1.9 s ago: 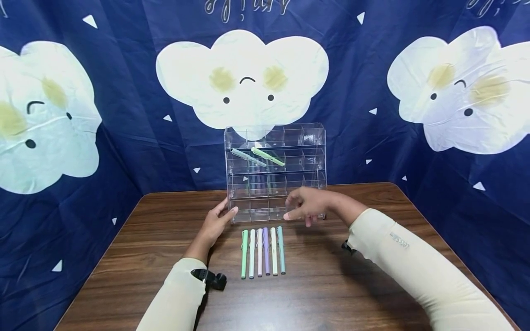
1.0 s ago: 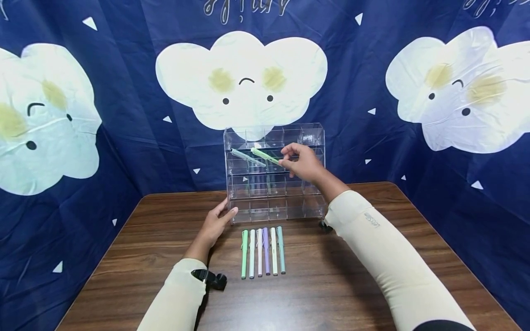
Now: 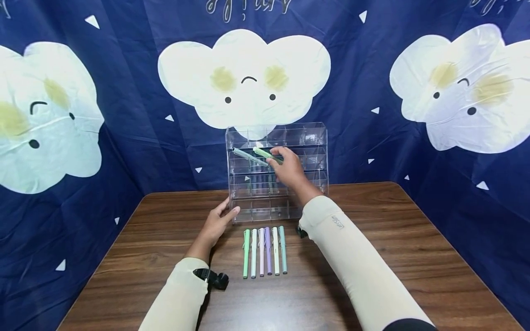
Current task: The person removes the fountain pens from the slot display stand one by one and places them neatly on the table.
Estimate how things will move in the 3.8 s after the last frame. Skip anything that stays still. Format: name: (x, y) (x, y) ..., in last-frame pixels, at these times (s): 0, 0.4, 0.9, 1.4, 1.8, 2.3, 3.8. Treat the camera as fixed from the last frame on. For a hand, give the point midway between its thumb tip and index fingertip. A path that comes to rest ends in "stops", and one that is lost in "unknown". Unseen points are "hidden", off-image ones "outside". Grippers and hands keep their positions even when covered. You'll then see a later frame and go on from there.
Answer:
light green fountain pen: (269, 156) (269, 156) (269, 156) (269, 152) (268, 146) (266, 138) (285, 189)
right hand: (261, 155) (260, 155) (259, 156) (260, 151) (257, 145) (254, 137) (277, 189)

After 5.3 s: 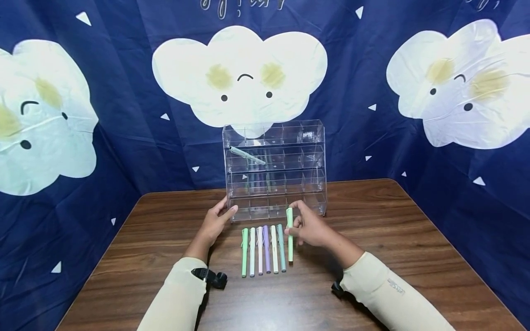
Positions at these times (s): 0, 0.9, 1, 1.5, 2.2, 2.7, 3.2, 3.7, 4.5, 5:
light green fountain pen: (291, 234) (290, 243) (290, 243) (290, 246) stops
right hand: (280, 221) (279, 229) (280, 230) (278, 234) (278, 234) (279, 234) (279, 233) (283, 232) (284, 213) (277, 190)

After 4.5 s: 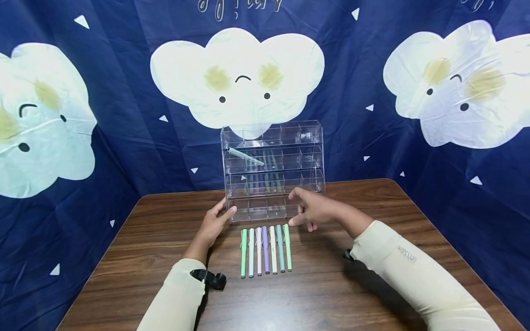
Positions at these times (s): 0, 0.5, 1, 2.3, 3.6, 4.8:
pale teal fountain pen: (247, 156) (247, 156) (247, 156) (246, 157) (245, 140) (266, 157)
right hand: (282, 213) (275, 191) (258, 163) (233, 155) (231, 136) (255, 156)

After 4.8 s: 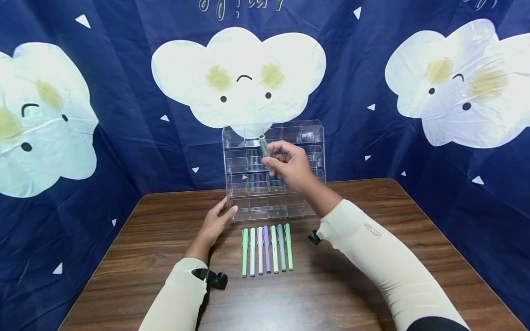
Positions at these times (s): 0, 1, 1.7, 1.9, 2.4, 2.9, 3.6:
pale teal fountain pen: (267, 156) (290, 214) (298, 235) (298, 239) (298, 243) stops
right hand: (257, 156) (277, 199) (285, 221) (285, 224) (285, 229) stops

